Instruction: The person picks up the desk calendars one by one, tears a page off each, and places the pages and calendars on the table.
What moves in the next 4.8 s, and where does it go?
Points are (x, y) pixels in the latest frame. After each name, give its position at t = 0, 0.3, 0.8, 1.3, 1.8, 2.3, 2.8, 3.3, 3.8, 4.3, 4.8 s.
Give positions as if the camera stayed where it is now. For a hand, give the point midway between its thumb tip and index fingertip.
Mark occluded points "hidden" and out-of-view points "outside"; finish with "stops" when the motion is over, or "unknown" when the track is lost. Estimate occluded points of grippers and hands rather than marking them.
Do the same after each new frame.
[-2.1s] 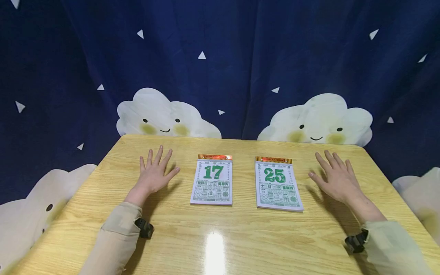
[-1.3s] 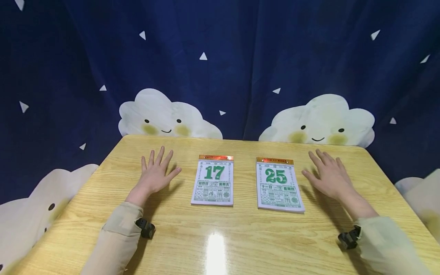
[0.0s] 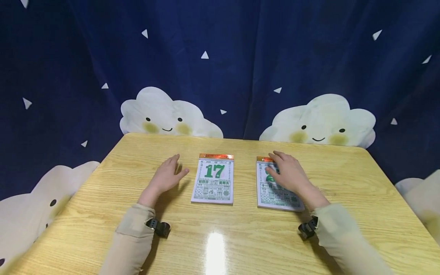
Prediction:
smaller tear-off calendar: (214, 180) (214, 180) (214, 180) (214, 180) (214, 179) (215, 178) (218, 171) (226, 165) (231, 165) stops
green 17 calendar page: (214, 181) (214, 181) (214, 181) (214, 181) (214, 181) (215, 179) (218, 173) (226, 167) (231, 167) stops
left hand: (185, 162) (186, 163) (190, 167) (198, 174) (198, 178) (200, 174) (201, 168) (207, 163) (211, 163) stops
right hand: (269, 161) (261, 163) (249, 169) (239, 176) (234, 179) (234, 177) (238, 170) (249, 162) (254, 162) (250, 164) (233, 192)

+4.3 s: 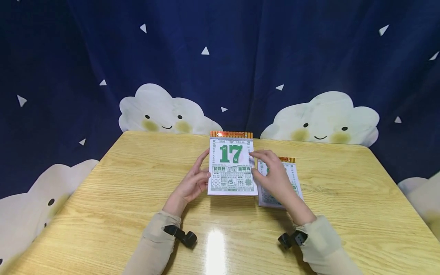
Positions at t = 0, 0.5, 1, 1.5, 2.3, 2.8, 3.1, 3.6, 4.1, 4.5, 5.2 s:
smaller tear-off calendar: (232, 164) (234, 166) (234, 166) (234, 167) (232, 168) (230, 165) (233, 168) (235, 173) (236, 168) (236, 170) (228, 163)
green 17 calendar page: (232, 167) (234, 168) (234, 167) (233, 165) (247, 150) (249, 147) (253, 146) (257, 146) (258, 147) (259, 146) (267, 138)
right hand: (251, 163) (234, 192) (235, 193) (238, 182) (264, 147) (268, 143) (271, 142) (272, 137) (277, 139) (276, 138) (287, 134)

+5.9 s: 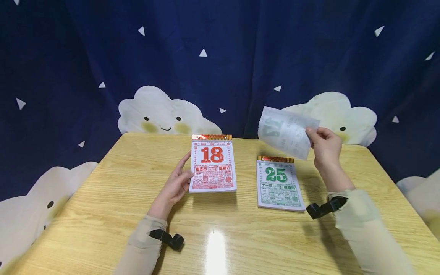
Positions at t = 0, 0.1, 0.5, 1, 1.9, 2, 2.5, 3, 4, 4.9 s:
smaller tear-off calendar: (212, 163) (209, 163) (197, 165) (192, 170) (189, 174) (189, 175) stops
green 17 calendar page: (287, 133) (286, 134) (273, 141) (251, 149) (228, 174) (229, 175) (229, 180) (228, 181) (233, 183) (233, 183)
left hand: (194, 163) (191, 162) (179, 164) (175, 165) (173, 169) (172, 170) (171, 175) (171, 174) (224, 172) (259, 183)
right hand: (308, 129) (307, 131) (294, 135) (266, 143) (234, 185) (232, 187) (224, 196) (229, 191) (278, 177) (296, 180)

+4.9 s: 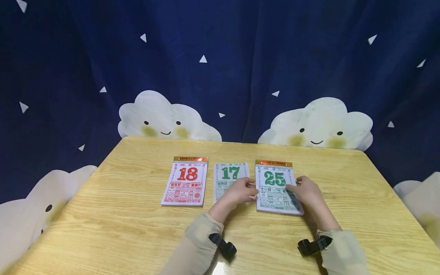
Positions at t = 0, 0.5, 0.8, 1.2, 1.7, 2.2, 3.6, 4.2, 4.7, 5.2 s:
larger tear-off calendar: (277, 187) (276, 187) (275, 186) (278, 178) (269, 172) (256, 166) (245, 165) (244, 165) (242, 165) (243, 169)
green 25 calendar page: (277, 189) (276, 189) (275, 188) (278, 180) (269, 175) (256, 168) (245, 167) (244, 165) (243, 163) (255, 158)
left hand: (258, 187) (257, 184) (257, 184) (257, 175) (248, 170) (237, 163) (228, 162) stops
right hand: (295, 184) (296, 184) (296, 181) (300, 172) (291, 167) (280, 161) (244, 190) (243, 186) (248, 177) (270, 157)

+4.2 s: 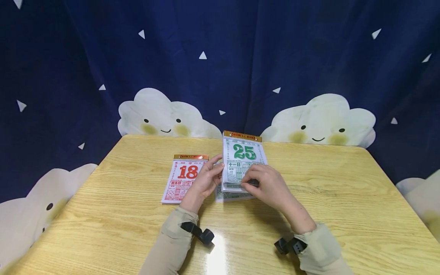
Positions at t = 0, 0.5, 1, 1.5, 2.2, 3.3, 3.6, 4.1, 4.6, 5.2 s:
larger tear-off calendar: (244, 163) (242, 163) (244, 167) (242, 164) (243, 178) (242, 177) (235, 171) (233, 168) (247, 176) (261, 180)
green 25 calendar page: (244, 163) (243, 162) (256, 156) (261, 155) (272, 157) (274, 162) (278, 154) (300, 148) (311, 156) (327, 150)
left hand: (227, 159) (226, 159) (226, 160) (224, 158) (228, 166) (226, 166) (218, 163) (217, 163) (233, 168) (246, 172)
right hand: (243, 185) (248, 175) (271, 155) (279, 155) (287, 144) (294, 143) (304, 141) (330, 138) (337, 143) (353, 137)

